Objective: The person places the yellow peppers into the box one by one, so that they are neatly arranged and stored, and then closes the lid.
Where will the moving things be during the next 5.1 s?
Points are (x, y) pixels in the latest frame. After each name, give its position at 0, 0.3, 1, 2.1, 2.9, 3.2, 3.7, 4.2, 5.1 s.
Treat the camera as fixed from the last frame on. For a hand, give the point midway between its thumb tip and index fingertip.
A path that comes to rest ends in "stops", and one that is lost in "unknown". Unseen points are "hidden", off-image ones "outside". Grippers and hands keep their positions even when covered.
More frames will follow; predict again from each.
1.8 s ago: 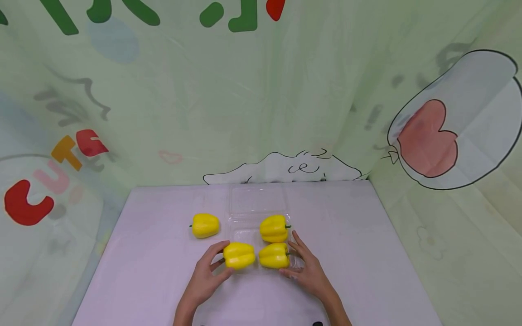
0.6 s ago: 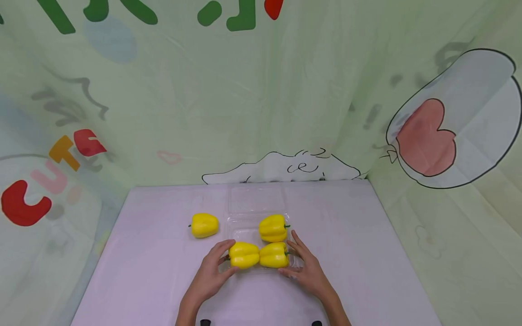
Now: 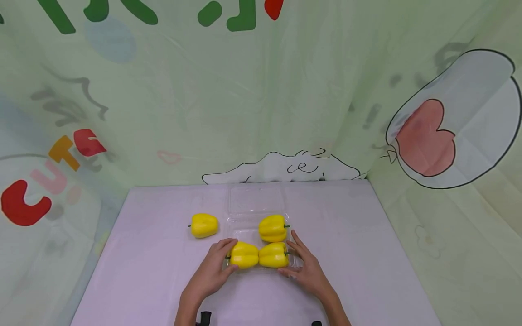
left hand: (251, 252) (252, 253) (252, 253) (254, 255) (253, 255) (253, 255) (249, 251) (230, 238) (209, 224)

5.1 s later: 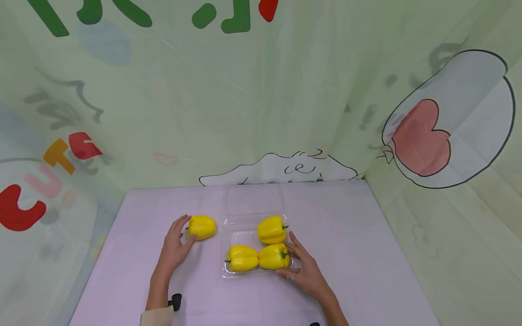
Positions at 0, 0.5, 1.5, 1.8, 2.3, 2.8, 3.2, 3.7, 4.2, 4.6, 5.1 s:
yellow bell pepper: (202, 227) (202, 227) (205, 226) (211, 224) (228, 226) (238, 228) (239, 230) (242, 231) stops
left hand: (206, 226) (209, 225) (215, 225) (220, 223) (236, 224) (247, 227) (249, 228) stops

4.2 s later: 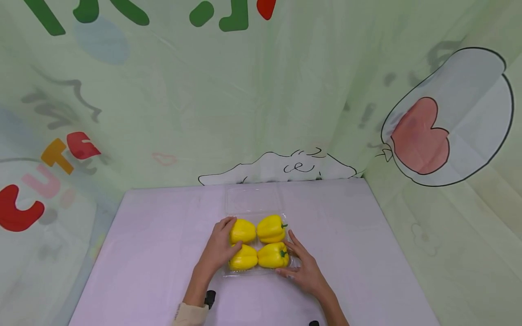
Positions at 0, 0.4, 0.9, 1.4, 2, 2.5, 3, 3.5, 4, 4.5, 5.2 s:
left hand: (251, 229) (252, 229) (252, 229) (250, 230) (249, 231) (249, 231) (250, 231) (242, 218) (235, 214) (237, 211) (238, 211)

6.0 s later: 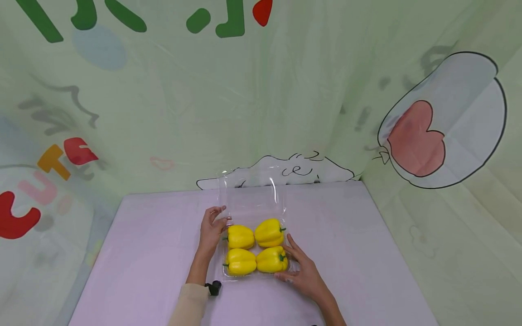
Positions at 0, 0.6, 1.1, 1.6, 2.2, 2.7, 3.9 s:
left hand: (236, 214) (234, 221) (230, 232) (230, 256) (237, 261) stops
right hand: (289, 258) (289, 258) (289, 259) (289, 259) (289, 258) (296, 256) (304, 273)

